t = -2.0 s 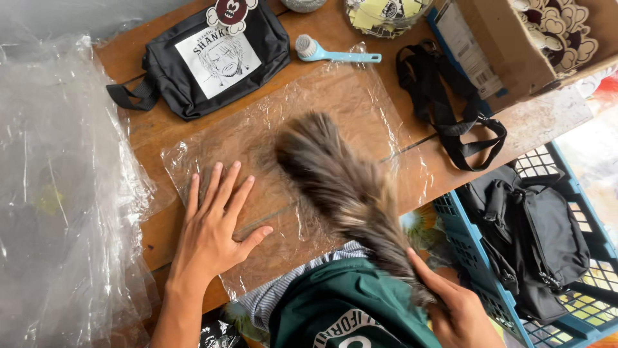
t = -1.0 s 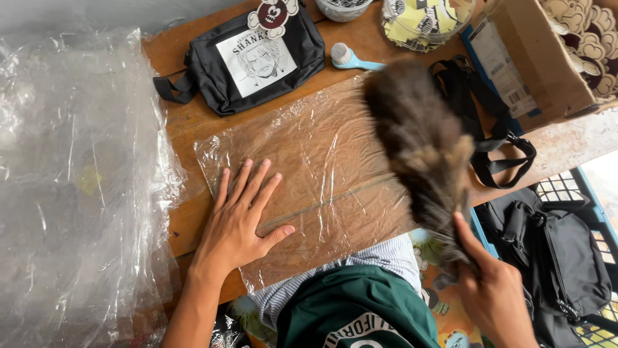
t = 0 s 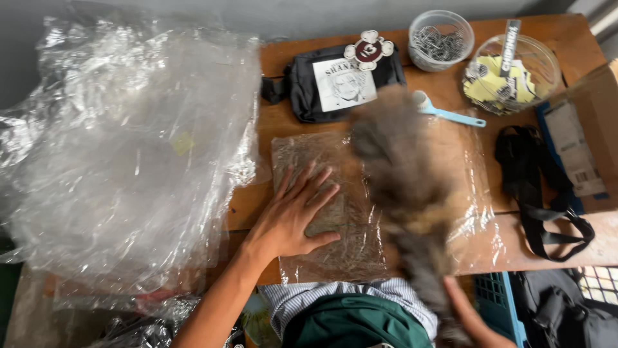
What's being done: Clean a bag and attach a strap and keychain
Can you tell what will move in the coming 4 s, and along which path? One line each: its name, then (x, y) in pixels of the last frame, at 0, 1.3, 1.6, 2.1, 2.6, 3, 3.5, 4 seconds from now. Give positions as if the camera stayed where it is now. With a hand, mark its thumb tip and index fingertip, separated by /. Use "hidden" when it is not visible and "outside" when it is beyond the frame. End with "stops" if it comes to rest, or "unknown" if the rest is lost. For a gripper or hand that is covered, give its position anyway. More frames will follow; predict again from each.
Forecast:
brown feather duster: (410, 198) (299, 151) (267, 164) (352, 115) outside outside (482, 16) (500, 15)
left hand: (340, 238)/(339, 184) (322, 237)/(328, 246) (290, 218)/(304, 246) (278, 19)/(302, 49) outside outside (382, 19)/outside (402, 197)/(408, 161)
right hand: outside/(447, 282) (341, 273)/(344, 232) (306, 304)/(312, 263) (526, 204)/(498, 167) outside outside (599, 23)/(596, 15) (505, 140)/(531, 140)

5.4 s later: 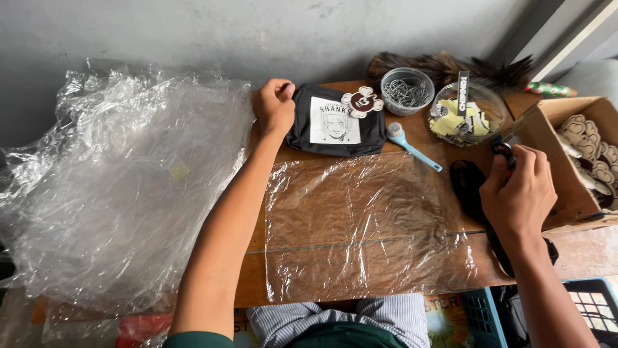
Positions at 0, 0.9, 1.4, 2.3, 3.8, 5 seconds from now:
black pouch bag with Shanks print: (335, 121) (286, 79) (338, 172) (337, 156) (331, 180) (328, 183)
black shoulder strap: (483, 203) (514, 230) (519, 236) (523, 236) (484, 212) (474, 213)
left hand: (288, 89)/(291, 86) (312, 101)/(323, 132) (388, 210)/(414, 209) (402, 231)/(398, 226) (392, 214)/(397, 208) (393, 207)/(390, 214)
right hand: (503, 159)/(513, 150) (470, 177)/(471, 167) (472, 178)/(472, 170) (484, 175)/(477, 170) (412, 215)/(408, 214) (402, 217)/(407, 215)

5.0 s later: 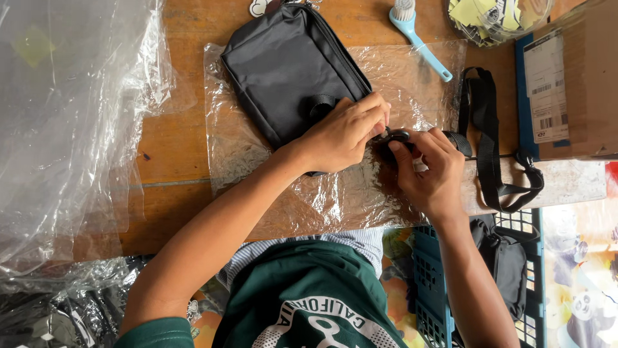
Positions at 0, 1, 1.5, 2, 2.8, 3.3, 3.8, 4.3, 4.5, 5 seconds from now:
black pouch bag with Shanks print: (295, 82) (307, 67) (322, 74) (308, 93) (319, 112) (308, 118) stops
black shoulder strap: (486, 143) (490, 125) (471, 141) (472, 126) (457, 94) (449, 90) stops
left hand: (383, 126)/(377, 135) (396, 131)/(396, 132) (420, 144)/(412, 136) (300, 8)/(273, 4) outside/(296, 23) (307, 13)/outside (317, 22)/(311, 2) (312, 23)/(308, 9) (311, 23)/(308, 8) (314, 16)/outside
right hand: (392, 140)/(399, 138) (481, 143)/(482, 132) (521, 170)/(546, 166) (539, 160)/(550, 158) outside outside outside (321, 2)/(326, 3) (321, 2)/(326, 5) (314, 11)/(321, 15)

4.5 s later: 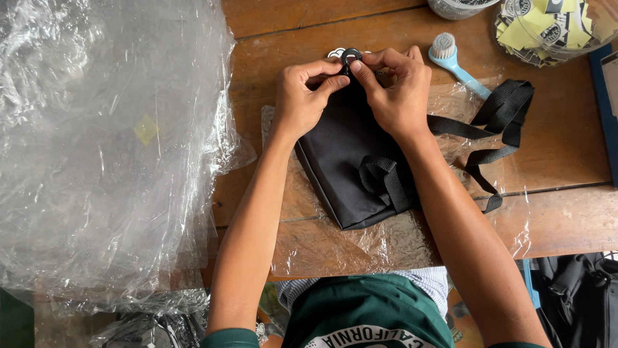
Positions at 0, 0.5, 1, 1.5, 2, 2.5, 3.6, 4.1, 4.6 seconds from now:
black pouch bag with Shanks print: (354, 162) (354, 162) (357, 155) (397, 154) (424, 34) (411, 125) (416, 196) (454, 146) (414, 148)
black shoulder strap: (497, 121) (495, 123) (525, 117) (522, 127) (534, 172) (432, 144) (485, 160) (525, 134) (497, 113)
left hand: (348, 78)/(344, 66) (350, 74)/(338, 60) (347, 71)/(341, 42) (343, 41)/outside (423, 119)/(416, 94) (332, 136)/(315, 104) (403, 173)/(388, 176) (387, 146)/(382, 154) (410, 139)/(393, 147)
right hand: (354, 62)/(360, 63) (349, 70)/(356, 72) (406, 78)/(413, 63) (446, 160)/(440, 151) (445, 181)/(441, 178) (474, 167)/(464, 165) (451, 167)/(448, 165) (548, 172)/(545, 136) (427, 151)/(467, 133)

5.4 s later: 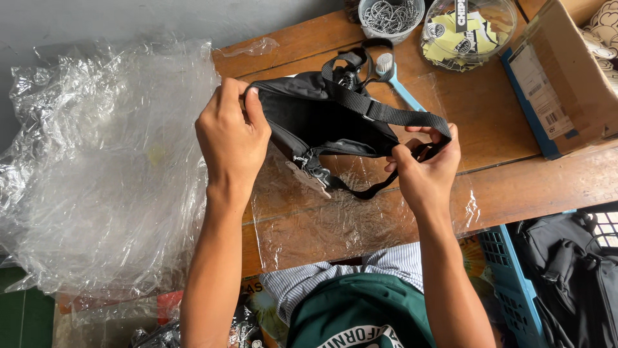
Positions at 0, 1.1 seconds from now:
black pouch bag with Shanks print: (319, 118) (341, 137)
black shoulder strap: (410, 118) (471, 118)
left hand: (248, 91)/(248, 97) (333, 94)/(319, 101)
right hand: (400, 150)/(421, 132) (504, 146)/(457, 123)

